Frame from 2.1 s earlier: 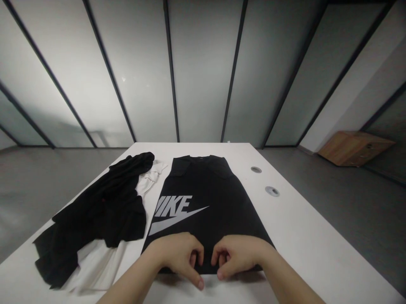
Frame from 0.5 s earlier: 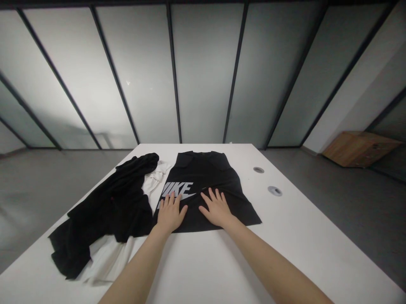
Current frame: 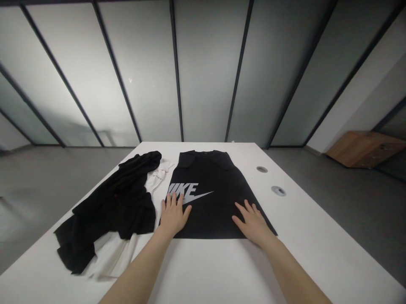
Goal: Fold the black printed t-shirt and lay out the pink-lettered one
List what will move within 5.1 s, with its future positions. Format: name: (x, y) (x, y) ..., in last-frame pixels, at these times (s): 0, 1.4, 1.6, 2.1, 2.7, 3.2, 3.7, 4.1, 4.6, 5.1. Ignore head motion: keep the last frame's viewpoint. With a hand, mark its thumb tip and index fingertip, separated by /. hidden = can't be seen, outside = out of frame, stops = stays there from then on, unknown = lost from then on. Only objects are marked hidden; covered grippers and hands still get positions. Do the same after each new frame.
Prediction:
black Nike printed t-shirt: (208, 187) (205, 200) (208, 210) (207, 217) (208, 224) (206, 223) (198, 221) stops
left hand: (188, 206)/(181, 195) (191, 207)/(186, 195) (193, 215)/(186, 204) (216, 203)/(211, 190) (239, 190)/(236, 186) (233, 181)/(232, 178) (208, 179)/(210, 175) (209, 184)/(210, 181) (208, 184)/(209, 181) (203, 180)/(207, 179)
right hand: (233, 215)/(236, 203) (239, 221)/(237, 207) (242, 222)/(244, 228) (245, 216)/(244, 210) (248, 218)/(248, 216) (238, 233)/(229, 209) (230, 278)/(212, 254) (236, 290)/(222, 279) outside/(215, 293) (214, 273)/(209, 274)

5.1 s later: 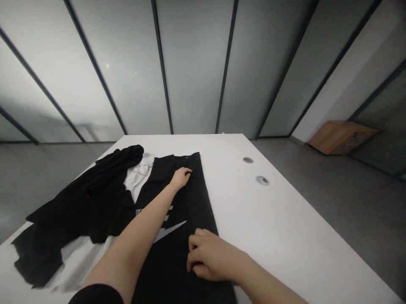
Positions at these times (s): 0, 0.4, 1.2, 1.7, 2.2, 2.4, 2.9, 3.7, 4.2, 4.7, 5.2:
black Nike printed t-shirt: (178, 216) (177, 217) (171, 197) (172, 195) (175, 197) (175, 195) (179, 180) (181, 179) (182, 190) (182, 194) (183, 196)
left hand: (188, 174)/(192, 172) (188, 174)/(192, 173) (203, 180)/(199, 170) (202, 176)/(199, 170) (172, 197)/(165, 186) (171, 194)/(164, 183) (180, 178)/(175, 170) (176, 185)/(175, 177) (202, 236)/(202, 226) (209, 250)/(210, 250) (211, 241)/(205, 236)
right hand: (194, 270)/(188, 272) (185, 292)/(180, 288) (193, 243)/(185, 224) (198, 245)/(184, 240) (191, 241)/(183, 221) (191, 242)/(186, 218) (200, 229)/(196, 212) (203, 225)/(197, 220) (213, 219)/(223, 232) (210, 217)/(204, 214) (205, 213)/(198, 203)

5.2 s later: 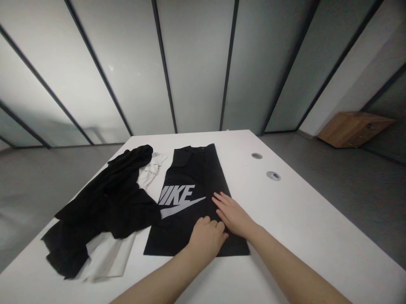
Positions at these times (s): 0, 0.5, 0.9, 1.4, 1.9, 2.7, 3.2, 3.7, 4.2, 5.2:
black Nike printed t-shirt: (195, 193) (195, 194) (193, 196) (194, 199) (193, 202) (194, 208) (194, 206) (194, 208) (194, 208) (197, 216)
left hand: (226, 235)/(220, 231) (233, 239)/(225, 235) (239, 259)/(237, 252) (240, 261)/(235, 261) (241, 261)/(238, 238) (238, 257)/(235, 245) (236, 254)/(234, 245) (232, 249)/(230, 235) (234, 248)/(228, 224) (234, 218)/(230, 211)
right hand: (218, 209)/(210, 199) (225, 204)/(215, 203) (232, 194)/(224, 192) (243, 186)/(240, 180) (227, 194)/(218, 192) (232, 192)/(223, 190) (231, 190)/(223, 190) (231, 192)/(223, 191) (231, 192)/(223, 191) (235, 189)/(230, 188)

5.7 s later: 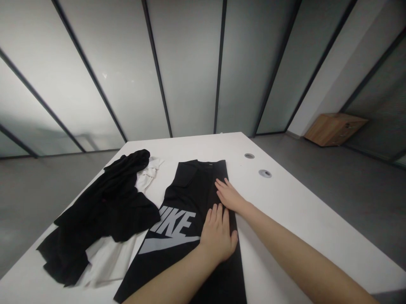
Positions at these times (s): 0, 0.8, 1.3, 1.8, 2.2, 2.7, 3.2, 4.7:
black Nike printed t-shirt: (196, 222) (195, 222) (195, 221) (198, 216) (202, 199) (203, 193) (205, 194) (210, 185)
left hand: (237, 232)/(226, 209) (238, 235)/(229, 211) (227, 230)/(225, 223) (219, 235)/(217, 224) (174, 184)/(178, 179) (175, 188)/(176, 183) (176, 186)/(176, 182) (171, 186)/(171, 182)
right hand: (215, 191)/(211, 184) (212, 169)/(216, 162) (209, 182)/(206, 177) (209, 189)/(209, 178) (207, 173)/(206, 166) (204, 171)/(206, 165) (204, 210)/(209, 194) (208, 212)/(206, 216)

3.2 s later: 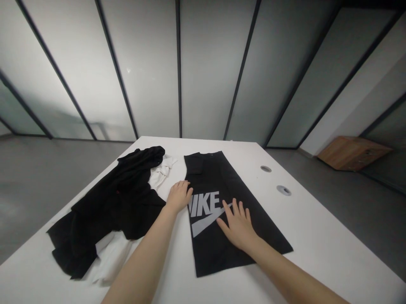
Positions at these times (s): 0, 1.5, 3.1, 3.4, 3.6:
black Nike printed t-shirt: (220, 202) (228, 193) (226, 200) stops
right hand: (218, 219)/(224, 202) (226, 223)/(222, 226) (250, 256)/(233, 247) (267, 257)/(256, 249) (268, 243)/(263, 238)

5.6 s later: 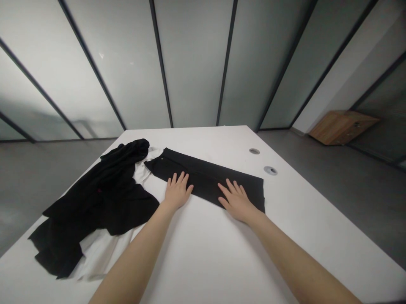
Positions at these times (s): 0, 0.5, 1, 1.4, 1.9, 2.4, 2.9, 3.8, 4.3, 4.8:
black Nike printed t-shirt: (207, 180) (205, 180) (210, 178) (209, 185) (207, 191) (203, 204) (195, 178) (195, 173) stops
left hand: (191, 186)/(189, 175) (186, 182)/(181, 173) (193, 186)/(191, 177) (186, 180)/(180, 175) (198, 187)/(193, 182) (210, 196)/(199, 183) (201, 174)/(195, 164) (199, 170)/(194, 160) (198, 169)/(195, 162) (196, 168)/(192, 160)
right hand: (220, 198)/(219, 185) (226, 192)/(227, 180) (232, 189)/(236, 178) (231, 202)/(236, 195) (225, 208)/(222, 206) (213, 228)/(207, 226) (207, 222)/(198, 210) (205, 215)/(197, 209) (205, 210)/(200, 211) (201, 219)/(195, 218)

